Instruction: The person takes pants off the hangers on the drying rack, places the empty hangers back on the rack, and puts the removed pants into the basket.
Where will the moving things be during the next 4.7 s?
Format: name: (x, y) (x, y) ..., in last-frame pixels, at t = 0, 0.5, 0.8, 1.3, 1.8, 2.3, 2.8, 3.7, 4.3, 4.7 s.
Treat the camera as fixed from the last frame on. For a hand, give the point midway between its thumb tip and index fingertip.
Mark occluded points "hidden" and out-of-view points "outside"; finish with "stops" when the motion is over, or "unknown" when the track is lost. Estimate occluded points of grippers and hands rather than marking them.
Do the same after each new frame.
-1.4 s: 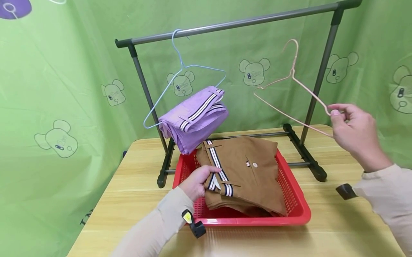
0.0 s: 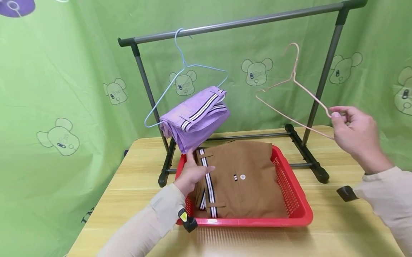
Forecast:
pink wire hanger: (296, 99) (296, 99) (296, 100) (293, 97) (294, 91) (296, 88) (298, 84) (299, 67) (294, 69) (293, 73)
left hand: (214, 156) (232, 168) (235, 169) (235, 174) (233, 173) (223, 161) (207, 157) (194, 167) stops
right hand: (340, 112) (339, 113) (339, 113) (338, 113) (339, 111) (342, 108) (346, 106) (345, 90) (337, 87) (335, 92)

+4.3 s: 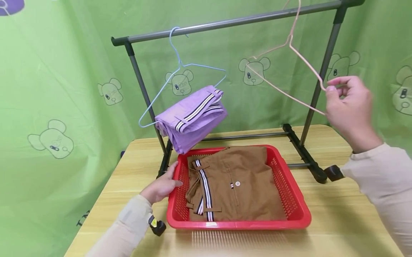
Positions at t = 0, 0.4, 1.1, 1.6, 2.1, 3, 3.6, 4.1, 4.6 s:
pink wire hanger: (292, 68) (290, 73) stops
right hand: (335, 87) (334, 91) (328, 98) (329, 101) (337, 100) (355, 112) (342, 134) (299, 155) (285, 160)

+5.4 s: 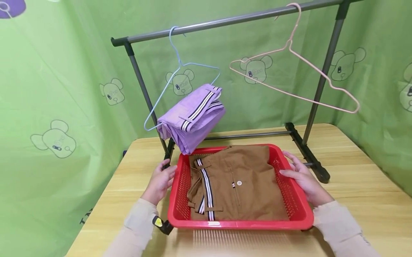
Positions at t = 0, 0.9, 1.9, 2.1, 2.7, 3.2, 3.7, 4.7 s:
light blue wire hanger: (182, 84) (182, 85) (181, 86) (180, 86) (178, 85) (177, 84) (175, 81) (177, 74)
left hand: (185, 162) (156, 112) (167, 110) (164, 108) (162, 105) (160, 103) (159, 100) (156, 97)

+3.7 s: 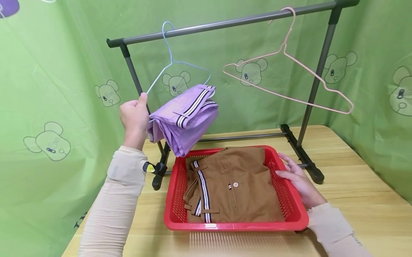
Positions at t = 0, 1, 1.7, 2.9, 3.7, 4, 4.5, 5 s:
light blue wire hanger: (172, 82) (174, 75) (179, 79) (183, 89) (183, 92) stops
purple folded pants: (183, 119) (185, 114) (188, 119) (189, 127) (190, 130) stops
left hand: (155, 102) (152, 98) (154, 103) (156, 109) (157, 112) (159, 113) stops
right hand: (285, 161) (286, 161) (285, 161) (286, 161) (293, 150) (295, 144) (286, 135) (264, 130)

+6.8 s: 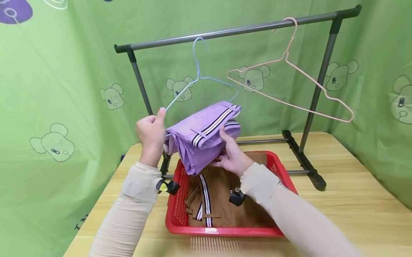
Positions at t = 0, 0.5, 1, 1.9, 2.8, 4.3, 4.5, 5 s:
light blue wire hanger: (198, 97) (199, 98) (200, 101) (202, 102) (203, 102) stops
purple folded pants: (203, 136) (204, 137) (204, 137) (206, 134) (207, 132) (207, 130) stops
left hand: (174, 117) (176, 118) (178, 120) (179, 122) (179, 123) (182, 125) stops
right hand: (228, 133) (220, 130) (220, 130) (222, 124) (222, 121) (220, 118) stops

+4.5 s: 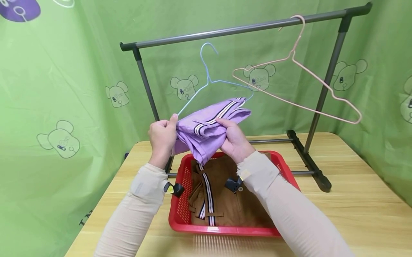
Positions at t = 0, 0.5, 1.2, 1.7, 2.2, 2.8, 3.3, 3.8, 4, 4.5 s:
light blue wire hanger: (210, 101) (211, 102) (211, 101) (209, 101) (207, 103) (206, 104) (206, 104) (204, 105) (203, 105) (195, 104)
purple folded pants: (211, 129) (212, 127) (213, 126) (214, 125) (216, 124) (217, 123) (219, 123) (220, 122) (221, 121) (222, 124)
left hand: (186, 123) (186, 124) (185, 124) (185, 124) (183, 126) (183, 128) (183, 128) (183, 128) (181, 127) (177, 126)
right hand: (225, 117) (226, 116) (228, 114) (230, 113) (233, 112) (236, 110) (237, 110) (238, 108) stops

